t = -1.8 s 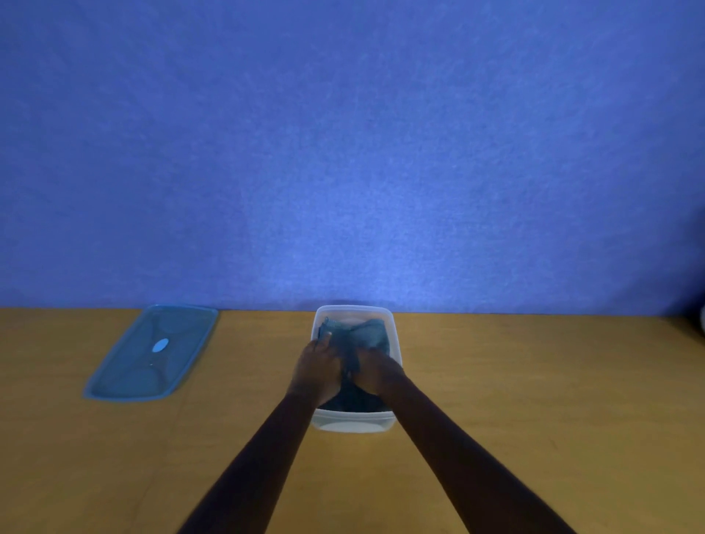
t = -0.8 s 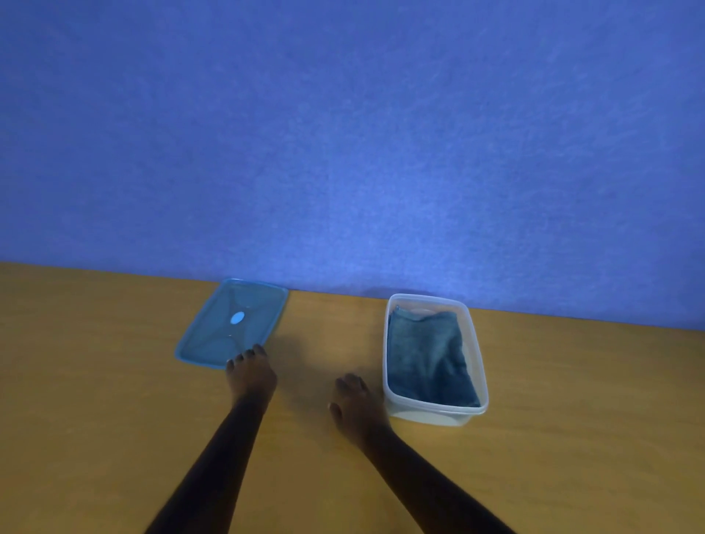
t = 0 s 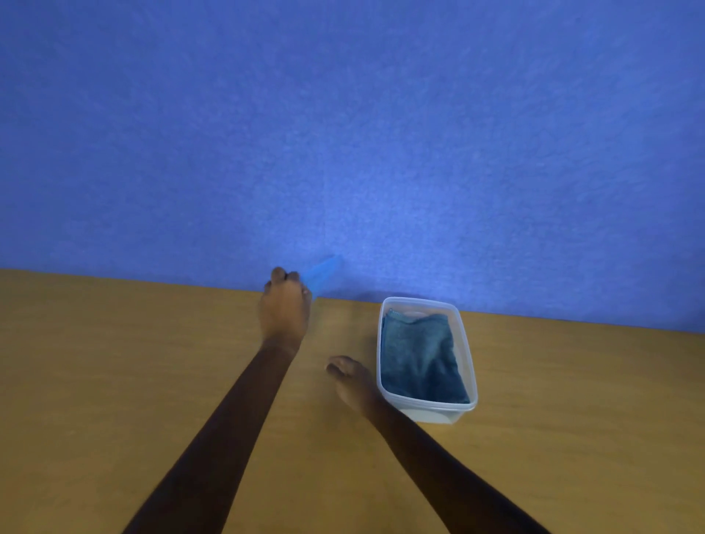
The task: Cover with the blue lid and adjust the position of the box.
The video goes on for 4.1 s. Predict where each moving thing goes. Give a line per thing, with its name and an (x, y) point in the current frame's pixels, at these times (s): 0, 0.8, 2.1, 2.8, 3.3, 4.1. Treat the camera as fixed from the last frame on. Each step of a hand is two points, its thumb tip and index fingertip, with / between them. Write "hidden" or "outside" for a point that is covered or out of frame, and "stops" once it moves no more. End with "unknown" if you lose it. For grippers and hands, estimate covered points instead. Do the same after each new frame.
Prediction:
blue plastic lid: (313, 277) (416, 306) (426, 345) stops
left hand: (299, 284)/(292, 280) (374, 325)/(374, 337) (381, 377)/(384, 380) (386, 383)/(385, 383) (384, 385)/(385, 385) (378, 392)/(384, 393)
right hand: (327, 364)/(328, 360) (457, 333)/(447, 335) (474, 372)/(464, 373) (469, 369)/(468, 364) (469, 369)/(469, 365) (462, 375)/(464, 388)

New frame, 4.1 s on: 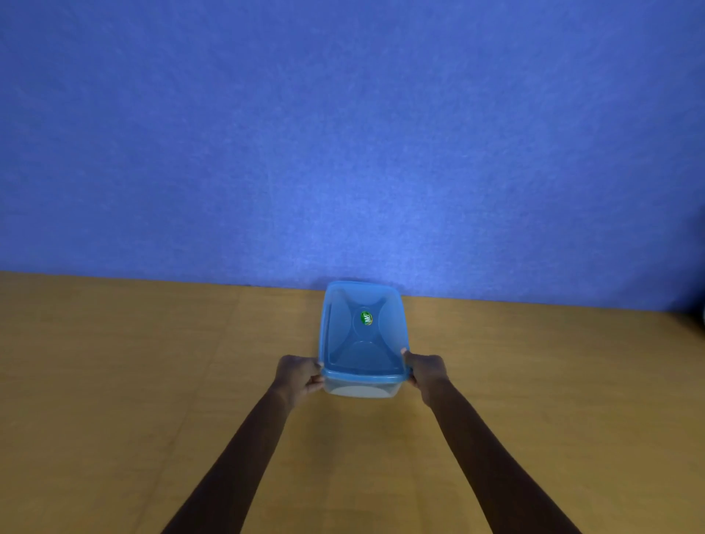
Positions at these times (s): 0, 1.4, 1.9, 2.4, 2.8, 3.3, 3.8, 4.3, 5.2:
blue plastic lid: (365, 330) (365, 334) (364, 335) (364, 339) (364, 337) (366, 333) (367, 335) (366, 334) (285, 305)
transparent plastic box: (363, 345) (363, 345) (363, 345) (363, 345) (363, 345) (365, 344) (366, 346) (365, 345) (286, 321)
left hand: (320, 369)/(323, 369) (334, 291)/(326, 301) unknown
right hand: (399, 351)/(403, 363) (394, 299)/(403, 309) (390, 298)/(395, 305) (392, 300)/(403, 306) (392, 300)/(396, 309) (399, 313)/(387, 325) (407, 337)/(391, 339) (408, 336)/(392, 331) (314, 315)/(314, 301)

